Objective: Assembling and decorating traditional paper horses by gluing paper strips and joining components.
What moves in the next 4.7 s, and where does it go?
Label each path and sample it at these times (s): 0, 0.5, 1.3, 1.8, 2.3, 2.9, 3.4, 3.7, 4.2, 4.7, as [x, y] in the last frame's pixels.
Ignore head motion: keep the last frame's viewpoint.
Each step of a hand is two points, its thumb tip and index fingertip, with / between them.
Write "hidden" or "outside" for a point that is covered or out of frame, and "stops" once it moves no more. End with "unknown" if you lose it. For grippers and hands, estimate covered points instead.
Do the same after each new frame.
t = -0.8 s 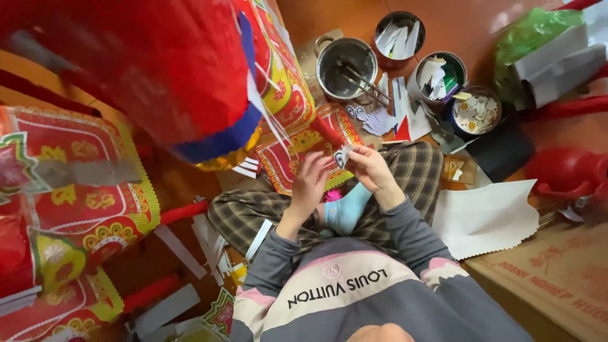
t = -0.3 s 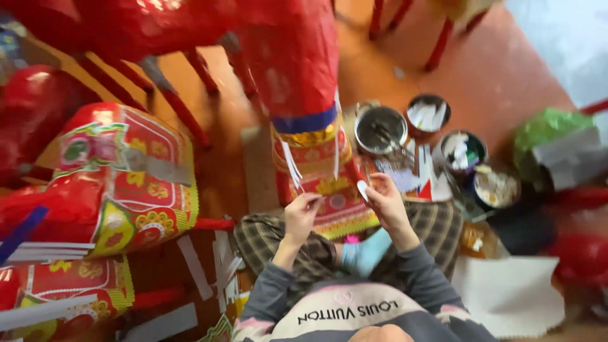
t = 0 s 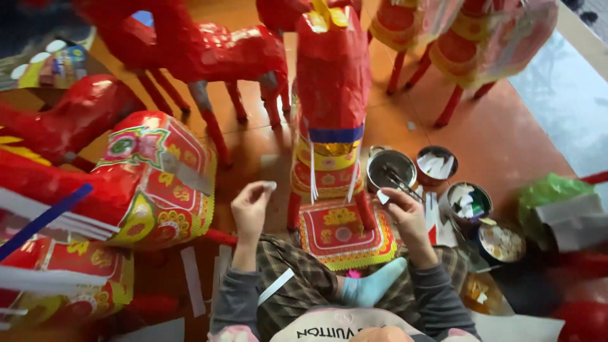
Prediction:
paper eye cutout: [270, 186] [293, 112] [299, 101] [291, 99] [295, 97] [297, 93] hidden hidden hidden hidden
paper eye cutout: [383, 197] [383, 100] [363, 97] [363, 97] [359, 96] [359, 94] [355, 99] [360, 116] [360, 116] hidden
left hand: [274, 188]/[273, 186] [293, 111]/[287, 110] [294, 111]/[291, 103] [291, 102]/[285, 86] [290, 98]/[288, 90] [289, 120]/[302, 102] [283, 122]/[302, 104] [276, 155]/[280, 142] [362, 268]/[364, 261] [380, 266]/[377, 259]
right hand: [384, 203]/[381, 190] [381, 106]/[386, 100] [375, 100]/[375, 92] [369, 98]/[367, 89] [365, 99]/[364, 90] [364, 100]/[366, 87] [364, 100]/[366, 87] [411, 149]/[411, 135] [456, 250]/[455, 249] [491, 241]/[495, 237]

